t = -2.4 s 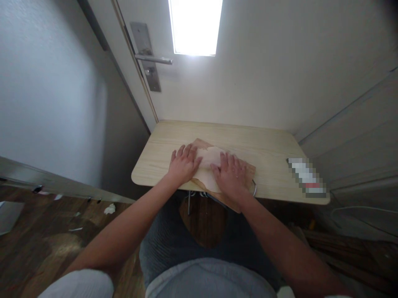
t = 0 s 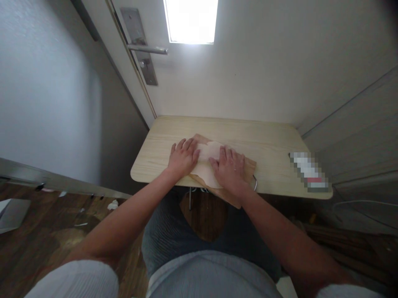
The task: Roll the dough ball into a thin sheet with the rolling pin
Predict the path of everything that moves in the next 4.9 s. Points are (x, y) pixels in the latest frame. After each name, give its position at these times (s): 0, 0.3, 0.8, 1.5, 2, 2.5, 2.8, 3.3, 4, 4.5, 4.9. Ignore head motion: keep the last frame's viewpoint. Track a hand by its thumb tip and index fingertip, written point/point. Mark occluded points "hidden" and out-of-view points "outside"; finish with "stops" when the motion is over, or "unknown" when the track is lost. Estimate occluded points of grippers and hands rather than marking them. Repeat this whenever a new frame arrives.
wooden rolling pin: (206, 157) (207, 164) (207, 164) (207, 147) (208, 144) (209, 142) (209, 142) (209, 142) (207, 146) (205, 155) (204, 167)
left hand: (199, 151)/(198, 142) (196, 164)/(195, 150) (198, 163)/(196, 149) (204, 135)/(204, 131) (203, 125)/(202, 126) (202, 121)/(201, 124) (202, 119)/(200, 122) (202, 121)/(200, 122) (201, 135)/(202, 132) (199, 149)/(198, 140) (193, 172)/(193, 155)
right hand: (213, 159)/(222, 147) (210, 174)/(222, 157) (211, 173)/(221, 157) (212, 139)/(220, 132) (213, 129)/(219, 127) (213, 127)/(219, 131) (213, 126)/(220, 130) (215, 126)/(221, 129) (213, 138)/(221, 134) (211, 157)/(221, 146) (206, 187)/(216, 167)

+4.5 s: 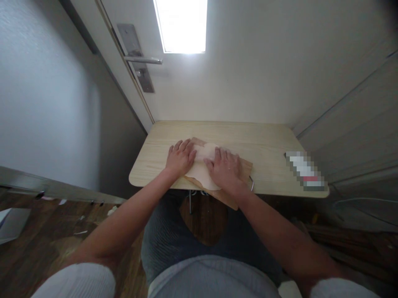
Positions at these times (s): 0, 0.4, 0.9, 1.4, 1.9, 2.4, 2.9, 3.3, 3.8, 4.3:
wooden rolling pin: (202, 158) (201, 170) (203, 158) (204, 149) (203, 149) (203, 153) (202, 164) (202, 167) (204, 151) (205, 146)
left hand: (195, 152)/(195, 143) (190, 175)/(190, 158) (196, 154)/(194, 143) (198, 142)/(198, 137) (198, 139)/(199, 135) (198, 145)/(198, 141) (194, 170)/(194, 157) (194, 173)/(193, 159) (201, 144)/(200, 139) (202, 138)/(204, 134)
right hand: (207, 160)/(217, 149) (203, 190)/(212, 169) (208, 160)/(215, 148) (206, 144)/(212, 136) (205, 139)/(211, 132) (206, 149)/(213, 140) (203, 180)/(212, 162) (204, 185)/(212, 166) (206, 149)/(214, 139) (206, 136)/(213, 128)

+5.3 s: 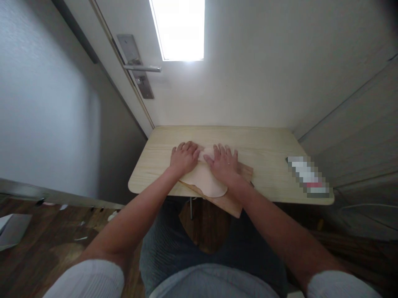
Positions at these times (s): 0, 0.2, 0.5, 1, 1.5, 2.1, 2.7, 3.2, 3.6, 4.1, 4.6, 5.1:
wooden rolling pin: (203, 158) (203, 165) (201, 174) (203, 165) (204, 154) (204, 149) (204, 155) (202, 177) (202, 175) (214, 165) (218, 168) (212, 165)
wooden cutting board with metal handle: (213, 178) (213, 178) (213, 178) (213, 178) (213, 178) (213, 178) (213, 178) (213, 178) (212, 173) (211, 174) (203, 169) (203, 170)
left hand: (199, 151)/(198, 146) (197, 162)/(196, 153) (194, 181)/(192, 167) (198, 163)/(196, 153) (201, 148)/(201, 143) (201, 143)/(203, 139) (201, 148)/(201, 143) (194, 185)/(193, 171) (191, 172)/(191, 169) (185, 179)/(184, 170) (206, 206)/(204, 191) (204, 203)/(204, 194)
right hand: (206, 156)/(215, 146) (205, 169)/(215, 155) (203, 193)/(213, 174) (206, 172)/(215, 156) (206, 152)/(213, 142) (205, 141)/(212, 136) (206, 152)/(215, 143) (204, 197)/(213, 177) (209, 183)/(212, 172) (226, 177)/(230, 173) (229, 179)/(233, 176) (224, 174)/(226, 171)

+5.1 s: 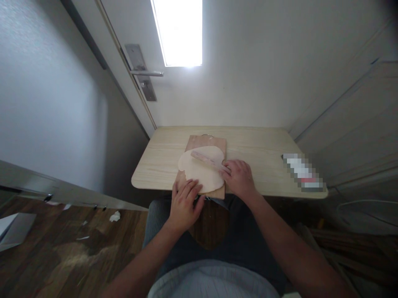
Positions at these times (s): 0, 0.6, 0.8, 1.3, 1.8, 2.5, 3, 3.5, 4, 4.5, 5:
wooden rolling pin: (210, 161) (215, 159) (217, 158) (223, 152) (221, 158) (217, 156) (218, 150) (218, 154) (220, 152) (222, 147) (215, 156)
left hand: (202, 196)/(203, 188) (209, 153)/(206, 144) (211, 149)/(208, 143) (216, 139)/(214, 138) (216, 147)/(216, 142) (209, 150)/(208, 143) (214, 136)/(213, 133) (211, 146)/(211, 140) (215, 141)/(213, 136) (221, 131)/(219, 128) (208, 154)/(207, 149)
right hand: (221, 171)/(224, 167) (225, 164)/(230, 161) (228, 158)/(232, 156) (232, 144)/(237, 146) (228, 165)/(231, 162) (228, 163)/(231, 155) (228, 147)/(231, 143) (224, 165)/(230, 155) (224, 159)/(233, 149) (230, 145)/(235, 142) (225, 167)/(227, 159)

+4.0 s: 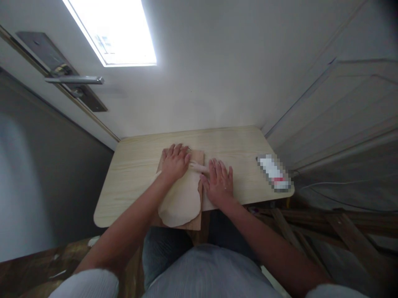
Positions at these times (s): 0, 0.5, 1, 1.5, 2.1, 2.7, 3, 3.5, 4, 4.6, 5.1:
wooden rolling pin: (197, 166) (199, 158) (191, 174) (190, 175) (185, 164) (190, 172) (191, 173) (187, 163) (186, 160) (191, 170) (190, 168)
left hand: (190, 155)/(188, 147) (195, 141)/(193, 136) (183, 174)/(182, 166) (183, 174)/(179, 163) (175, 149)/(174, 145) (181, 169)/(178, 161) (187, 175)/(183, 164) (181, 157)/(178, 150) (179, 149)/(176, 144) (186, 172)/(181, 160) (185, 168)/(181, 158)
right hand: (202, 176)/(210, 162) (207, 157)/(212, 150) (204, 187)/(205, 174) (199, 173)/(201, 163) (191, 148)/(195, 141) (198, 167)/(203, 156) (197, 171)/(203, 159) (191, 153)/(195, 145) (188, 146)/(193, 141) (196, 169)/(201, 157) (195, 169)/(201, 155)

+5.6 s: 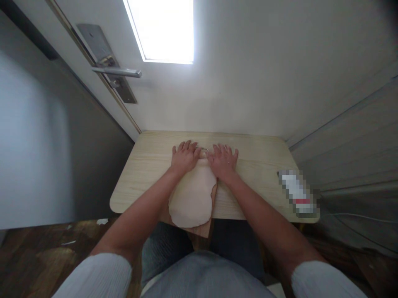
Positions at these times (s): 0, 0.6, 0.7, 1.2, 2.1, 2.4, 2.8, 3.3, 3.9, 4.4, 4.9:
wooden rolling pin: (203, 161) (203, 163) (203, 166) (202, 176) (201, 155) (205, 154) (216, 159) (214, 166) (196, 182) stops
flattened dough sheet: (192, 195) (192, 195) (192, 195) (192, 196) (192, 194) (190, 189) (187, 186) (192, 184) (190, 188) stops
left hand: (200, 150)/(197, 144) (200, 152)/(198, 146) (201, 156)/(198, 149) (202, 182)/(198, 166) (197, 138)/(194, 134) (221, 203)/(211, 180) (195, 219)/(198, 200) (180, 201)/(171, 185) (181, 210)/(179, 192) (176, 211)/(176, 197) (184, 177)/(183, 166)
right hand: (208, 152)/(214, 146) (208, 156)/(214, 149) (209, 161)/(215, 152) (212, 185)/(219, 170) (206, 154)/(210, 148) (216, 161)/(217, 156) (225, 169)/(225, 167) (223, 181)/(225, 175) (209, 196)/(210, 190) (208, 194)/(209, 188) (212, 189)/(216, 179)

